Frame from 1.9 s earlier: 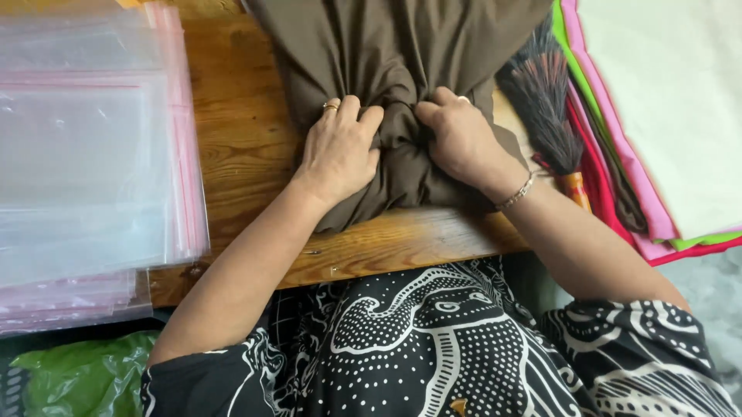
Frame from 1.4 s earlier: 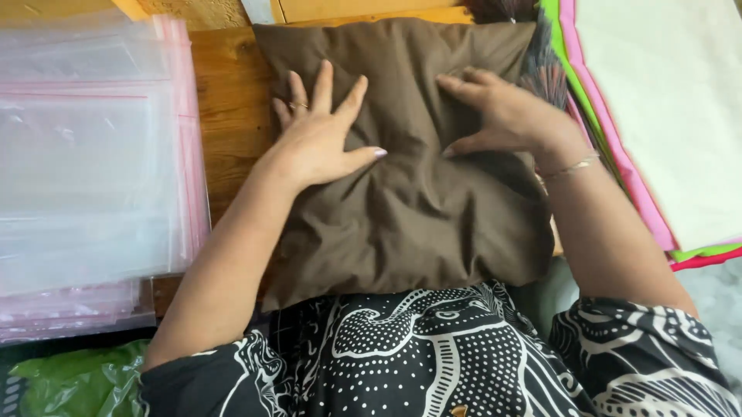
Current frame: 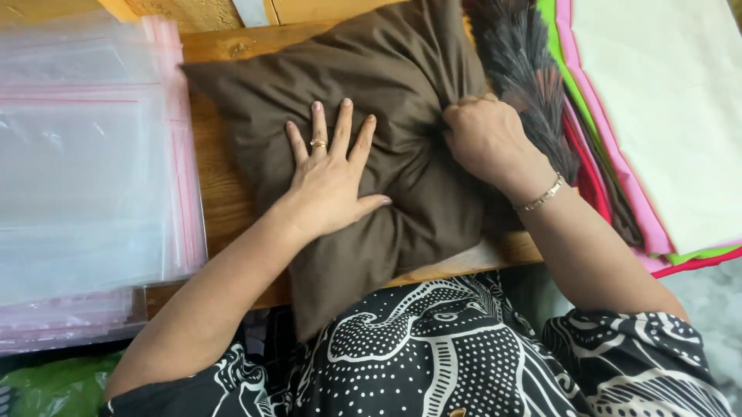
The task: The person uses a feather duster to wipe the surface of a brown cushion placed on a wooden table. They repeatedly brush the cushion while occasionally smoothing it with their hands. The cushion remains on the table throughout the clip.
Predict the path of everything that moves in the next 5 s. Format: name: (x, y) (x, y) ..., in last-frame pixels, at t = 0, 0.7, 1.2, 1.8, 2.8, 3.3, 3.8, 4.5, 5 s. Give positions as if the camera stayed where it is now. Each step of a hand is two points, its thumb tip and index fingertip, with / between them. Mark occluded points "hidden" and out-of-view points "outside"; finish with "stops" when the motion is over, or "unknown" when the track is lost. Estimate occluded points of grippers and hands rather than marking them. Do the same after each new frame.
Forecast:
brown cushion: (365, 151) (369, 143) (368, 149) (369, 146) (365, 133) (363, 132) (363, 130) (368, 136) (410, 155)
feather duster with orange handle: (536, 110) (536, 110) (536, 110) (536, 110) (528, 96) (420, 149) (428, 97) (438, 136) (461, 28)
left hand: (391, 201)/(370, 118) (369, 142)/(322, 79) (371, 149)/(369, 122) (394, 148)/(389, 111) (404, 150)/(400, 121) (398, 145)/(293, 75) (403, 157)/(333, 83) (337, 149)/(322, 147) (381, 142)/(368, 170)
right hand: (451, 134)/(460, 131) (394, 141)/(411, 68) (403, 192)/(398, 143) (405, 152)/(402, 127) (545, 141)/(546, 130) (460, 186)/(428, 153) (475, 172)/(464, 113) (457, 178)/(487, 138) (517, 45)/(512, 28)

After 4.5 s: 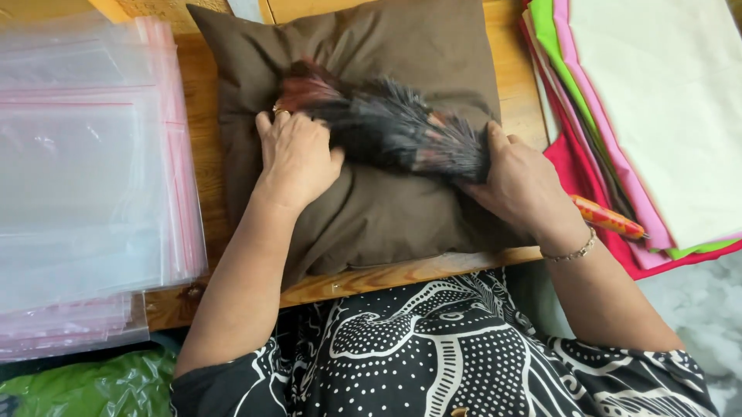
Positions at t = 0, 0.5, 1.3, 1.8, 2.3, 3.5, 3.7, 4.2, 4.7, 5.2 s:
brown cushion: (365, 137) (409, 159) (413, 150) (399, 157) (421, 158) (389, 165) (391, 170) (397, 165) (394, 165) (387, 154)
feather duster with orange handle: (441, 146) (463, 25) (524, 80) (457, 140) (469, 32) (545, 87) (477, 101) (529, 79) (536, 80) (462, 109)
left hand: (333, 150)/(318, 148) (379, 146)/(366, 174) (365, 147)/(355, 104) (327, 128)/(312, 133) (413, 197)/(401, 197) (316, 170)/(303, 180) (377, 150)/(340, 90) (384, 140)/(331, 79) (356, 139)/(334, 88) (304, 107)/(291, 118)
right hand: (456, 181)/(487, 139) (520, 44)/(515, 27) (535, 124)/(524, 85) (478, 198)/(494, 161) (520, 41)/(500, 13) (571, 128)/(555, 98) (519, 149)/(495, 114) (524, 129)/(540, 84) (562, 106)/(563, 93) (531, 124)/(518, 110)

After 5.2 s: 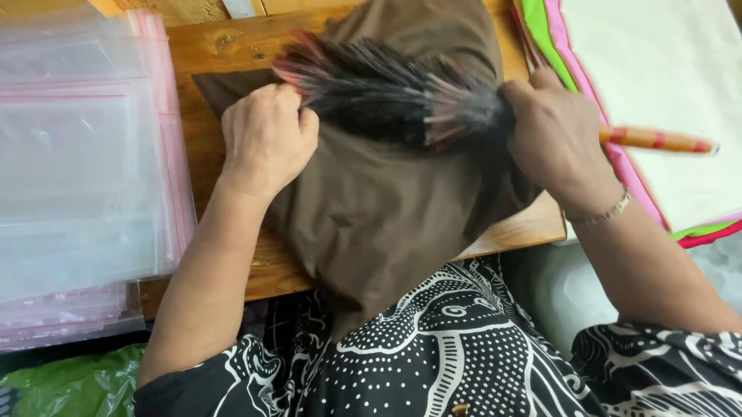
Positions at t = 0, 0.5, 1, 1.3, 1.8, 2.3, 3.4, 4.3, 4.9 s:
brown cushion: (383, 156) (391, 135) (388, 134) (379, 141) (386, 162) (388, 160) (386, 147) (387, 134) (386, 134)
feather duster with orange handle: (454, 110) (391, 102) (508, 60) (426, 118) (436, 115) (406, 148) (419, 28) (405, 144) (442, 117)
left hand: (298, 111)/(285, 122) (336, 132)/(319, 150) (358, 135)/(327, 91) (339, 147)/(315, 146) (372, 124)/(337, 76) (370, 149)/(329, 140) (317, 158)/(277, 190) (362, 145)/(325, 116) (351, 132)/(315, 99)
right hand: (528, 123)/(515, 110) (453, 139)/(428, 102) (546, 129)/(540, 58) (492, 138)/(462, 110) (497, 160)/(471, 115) (473, 183)/(439, 142) (431, 67)/(475, 29) (464, 184)/(427, 151) (501, 150)/(479, 119)

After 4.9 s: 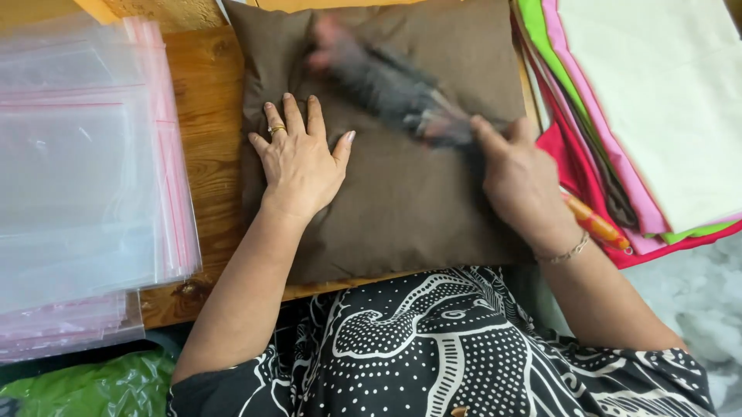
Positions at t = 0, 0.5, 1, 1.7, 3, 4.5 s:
brown cushion: (383, 139) (375, 148) (383, 149) (388, 144) (387, 141) (370, 126)
feather duster with orange handle: (438, 122) (435, 78) (381, 86) (398, 141) (459, 81) (443, 160)
left hand: (347, 137)/(311, 104) (309, 133)/(294, 142) (339, 138)/(319, 139) (337, 164)/(319, 127) (391, 158)/(346, 109) (336, 149)/(307, 120)
right hand: (498, 154)/(475, 123) (500, 100)/(484, 79) (440, 121)/(416, 84) (467, 183)/(426, 139) (502, 107)/(488, 90) (495, 183)/(471, 159)

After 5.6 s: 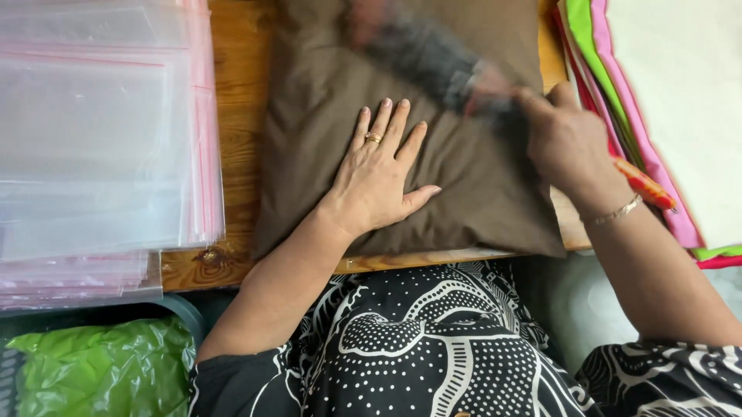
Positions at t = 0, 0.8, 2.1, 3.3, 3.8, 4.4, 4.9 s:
brown cushion: (406, 116) (409, 98) (397, 133) (394, 127) (397, 124) (400, 121) (389, 127)
feather duster with orange handle: (485, 90) (453, 201) (507, 68) (564, 86) (540, 82) (547, 76) (476, 98)
left hand: (437, 188)/(424, 124) (340, 124)/(354, 74) (405, 150)/(347, 84) (405, 140)/(340, 85) (373, 123)/(343, 79) (371, 123)/(336, 84) (358, 138)/(327, 104)
right hand: (544, 120)/(517, 91) (504, 232)/(504, 217) (559, 97)/(535, 71) (585, 142)/(580, 105) (576, 128)/(564, 90) (576, 122)/(564, 95) (519, 144)/(518, 105)

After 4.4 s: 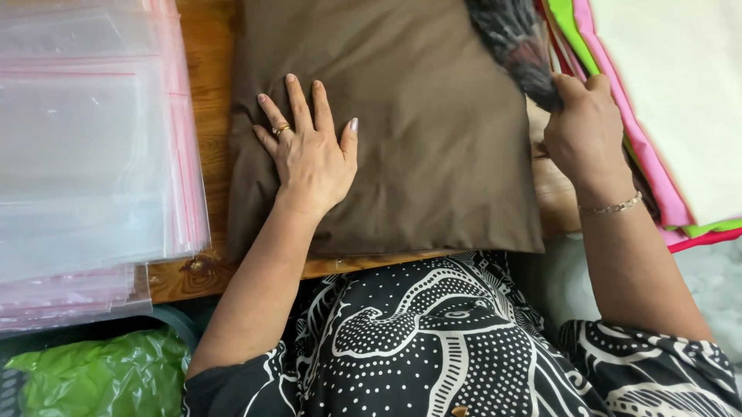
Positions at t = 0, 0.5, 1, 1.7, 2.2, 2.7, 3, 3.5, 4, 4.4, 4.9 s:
brown cushion: (383, 118) (372, 125) (394, 122) (405, 119) (371, 131) (376, 125) (370, 127) (406, 150) (397, 156) (408, 158) (399, 154)
feather duster with orange handle: (529, 64) (458, 90) (380, 40) (548, 58) (411, 149) (417, 115) (483, 71) (401, 127) (469, 82) (522, 69) (475, 100)
left hand: (353, 123)/(315, 85) (341, 138)/(308, 105) (420, 191)/(428, 158) (374, 158)/(354, 137) (362, 128)/(317, 66) (363, 135)/(322, 81) (364, 138)/(334, 92) (371, 165)/(355, 162) (379, 147)/(351, 120) (389, 164)/(348, 100) (382, 164)/(317, 85)
right hand: (560, 109)/(547, 82) (504, 134)/(501, 95) (439, 50)/(440, 31) (573, 114)/(574, 66) (479, 188)/(447, 141) (487, 165)/(463, 112) (534, 118)/(511, 78) (465, 148)/(433, 111) (507, 140)/(498, 90) (562, 119)/(542, 75) (525, 138)/(504, 105)

